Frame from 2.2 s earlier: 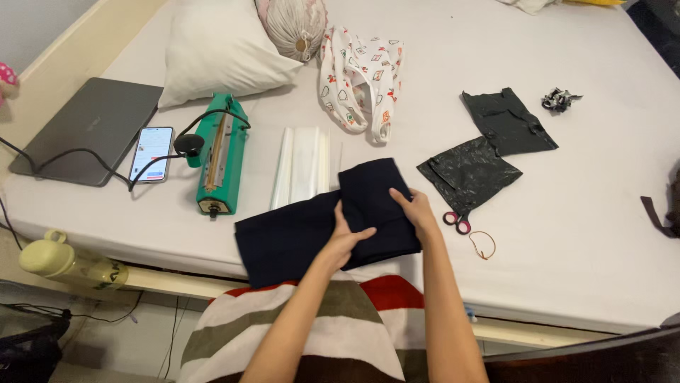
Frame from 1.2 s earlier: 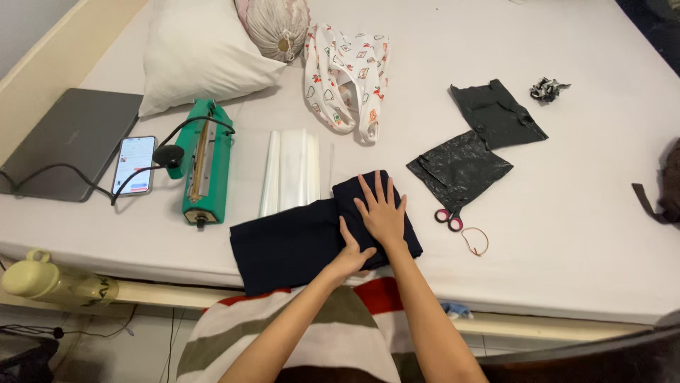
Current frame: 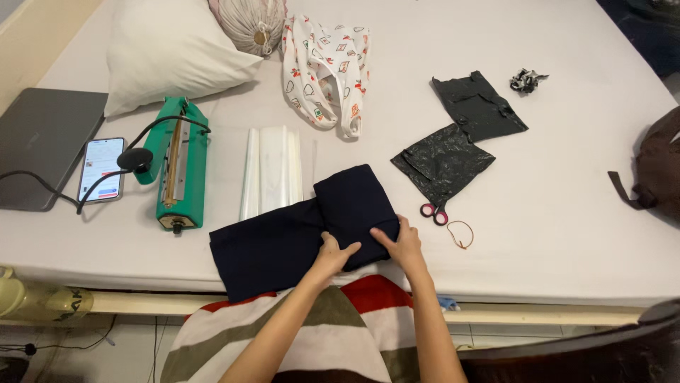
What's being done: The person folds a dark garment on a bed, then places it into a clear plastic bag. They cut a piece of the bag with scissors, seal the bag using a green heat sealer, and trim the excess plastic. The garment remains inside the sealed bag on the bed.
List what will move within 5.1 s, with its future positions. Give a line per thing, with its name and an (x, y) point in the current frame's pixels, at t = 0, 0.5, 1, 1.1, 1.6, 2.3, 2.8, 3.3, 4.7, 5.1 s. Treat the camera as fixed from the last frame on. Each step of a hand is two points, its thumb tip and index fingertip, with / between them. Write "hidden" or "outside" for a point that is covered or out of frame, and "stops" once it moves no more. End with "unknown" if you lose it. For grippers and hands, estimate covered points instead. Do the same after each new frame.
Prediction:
dark navy garment: (313, 232) (318, 233) (324, 230) (321, 232) (326, 229) (314, 233) (317, 227) (343, 209) (314, 234) (312, 232)
left hand: (359, 243)/(331, 231) (367, 252)/(351, 236) (370, 162)/(356, 158) (372, 164)/(357, 159) (358, 156)/(352, 155) (373, 220)/(375, 195) (308, 214)/(300, 201) (325, 195)/(312, 194) (275, 252)/(277, 252) (276, 248)/(272, 237)
right hand: (373, 230)/(397, 216) (400, 227)/(409, 230) (415, 245)/(414, 239) (413, 243)/(414, 236) (420, 244)/(418, 242) (348, 228)/(375, 198) (368, 211)/(398, 197) (393, 187)/(419, 170) (291, 271)/(291, 225) (297, 267)/(283, 223)

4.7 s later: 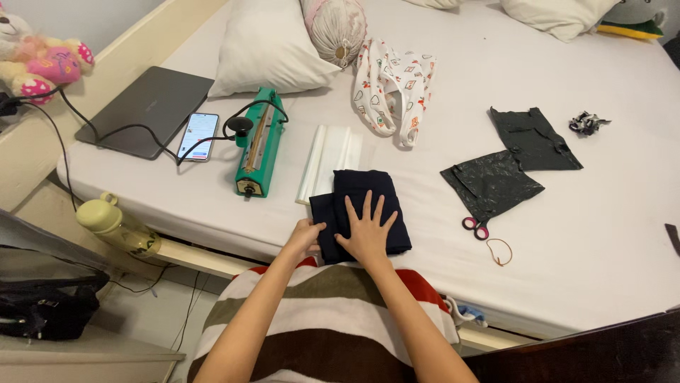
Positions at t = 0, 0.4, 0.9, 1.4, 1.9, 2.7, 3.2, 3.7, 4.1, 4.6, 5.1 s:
dark navy garment: (361, 213) (360, 211) (394, 210) (406, 209) (414, 203) (417, 198) (443, 187) (449, 191) (448, 190) (433, 202) (428, 204)
left hand: (324, 222)/(324, 225) (325, 219)/(322, 211) (334, 222)/(326, 225) (333, 216)/(328, 213) (357, 232)/(364, 209) (356, 220)/(343, 223) (415, 178)/(419, 185) (461, 159)/(456, 148) (461, 162)/(454, 152) (416, 166)/(406, 154) (431, 182)/(432, 172)
right hand: (337, 239)/(345, 198) (342, 237)/(338, 196) (452, 197)/(465, 179) (358, 203)/(345, 194) (360, 230)/(378, 196) (350, 238)/(374, 212) (436, 190)/(440, 184) (480, 189)/(483, 187) (480, 192)/(493, 198) (462, 188)/(476, 183) (455, 198)/(469, 208)

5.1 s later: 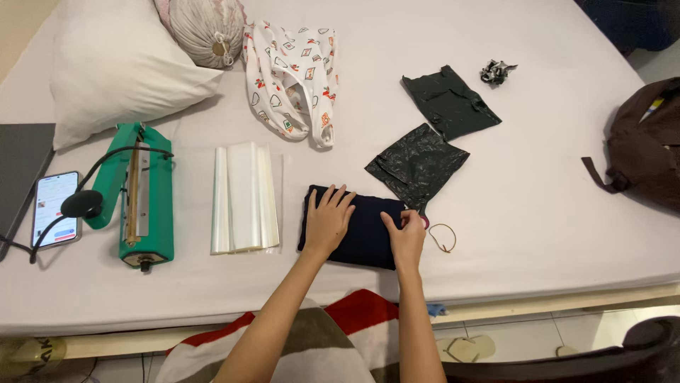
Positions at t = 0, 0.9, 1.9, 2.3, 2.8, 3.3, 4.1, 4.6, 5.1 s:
left hand: (352, 206)/(352, 193) (340, 198)/(350, 192) (306, 257)/(295, 254) (318, 238)/(305, 236) (313, 228)/(304, 234) (312, 269)/(301, 262) (313, 235)/(318, 217) (354, 213)/(349, 196) (343, 210)/(330, 188)
right hand: (383, 214)/(400, 220) (435, 223)/(445, 219) (355, 229)/(360, 206) (381, 227)/(392, 219) (401, 231)/(399, 246) (384, 267)/(393, 277) (400, 257)/(409, 236) (361, 212)/(363, 198) (384, 201)/(397, 193)

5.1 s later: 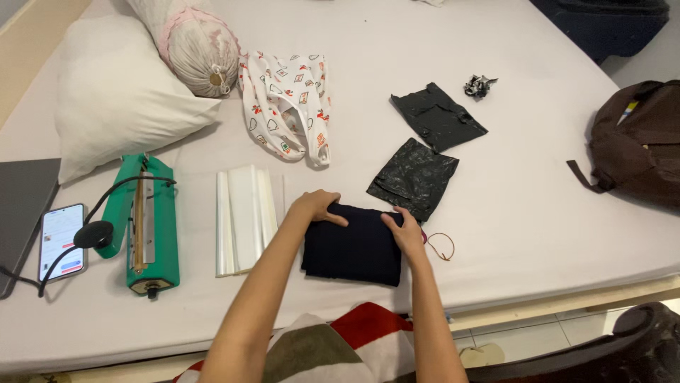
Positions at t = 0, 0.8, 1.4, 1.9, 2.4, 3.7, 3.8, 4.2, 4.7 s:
dark navy garment: (353, 245) (323, 225) (334, 206) (335, 212) (330, 229) stops
left hand: (344, 226)/(330, 205) (310, 256)/(316, 236) (310, 216)/(322, 196) (312, 228)/(323, 205) (318, 223)/(310, 211) (286, 216)/(280, 231) (285, 215)/(280, 231) (283, 221)/(279, 235) (294, 192)/(292, 194)
right hand: (383, 216)/(395, 208) (359, 252)/(370, 241) (337, 218)/(342, 218) (401, 228)/(393, 231) (346, 209)/(352, 192) (373, 201)/(379, 220) (374, 202)/(379, 221) (379, 206)/(381, 223) (364, 187)/(370, 194)

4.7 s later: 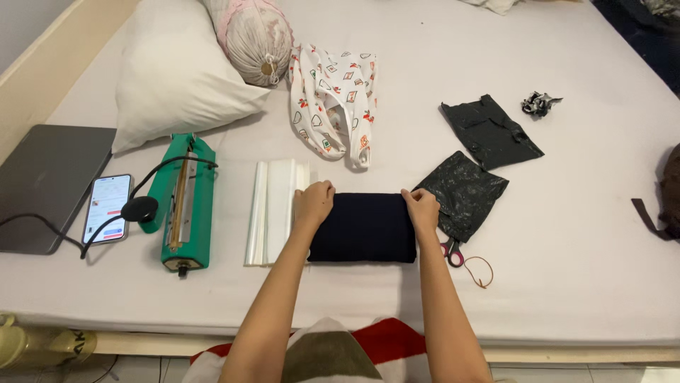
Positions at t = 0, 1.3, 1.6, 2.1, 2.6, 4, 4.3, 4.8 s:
black plastic bag with handles: (490, 132) (490, 132) (490, 132) (490, 132) (490, 132) (397, 200) (369, 231) (364, 234)
left hand: (333, 186)/(331, 189) (362, 214)/(359, 194) (331, 221)/(324, 202) (339, 262)/(335, 268) (360, 232)/(338, 221) (341, 210)/(338, 204) (321, 228)/(327, 230) (332, 240)/(320, 231)
right hand: (404, 190)/(410, 198) (371, 206)/(374, 192) (395, 208)/(417, 193) (397, 220)/(409, 235) (418, 245)/(413, 260) (357, 247)/(360, 222) (326, 303)/(329, 268) (398, 264)/(395, 248)

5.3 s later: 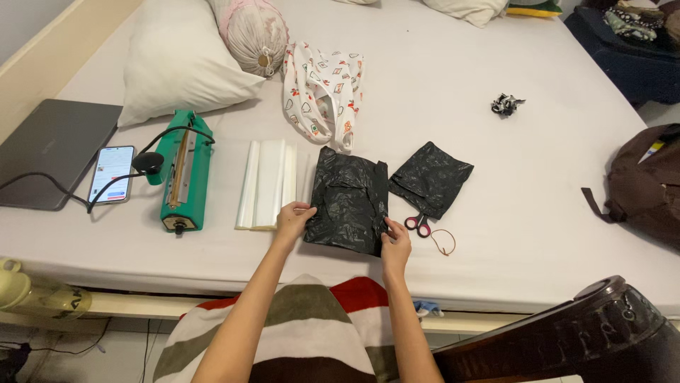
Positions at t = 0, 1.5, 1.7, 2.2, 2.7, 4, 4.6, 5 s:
black plastic bag with handles: (347, 201) (448, 166) stops
clear plastic bag roll: (267, 184) (267, 184) (267, 184) (271, 187) (266, 197) (292, 197) stops
left hand: (314, 209)/(309, 209) (326, 224)/(323, 239) (310, 223)/(310, 229) (245, 223)/(237, 211) (243, 230)/(238, 221) (286, 220)/(270, 211) stops
right hand: (384, 234)/(386, 218) (375, 217)/(391, 206) (355, 223)/(369, 202) (299, 206)/(312, 192) (291, 196)/(289, 199) (388, 217)/(384, 217) stops

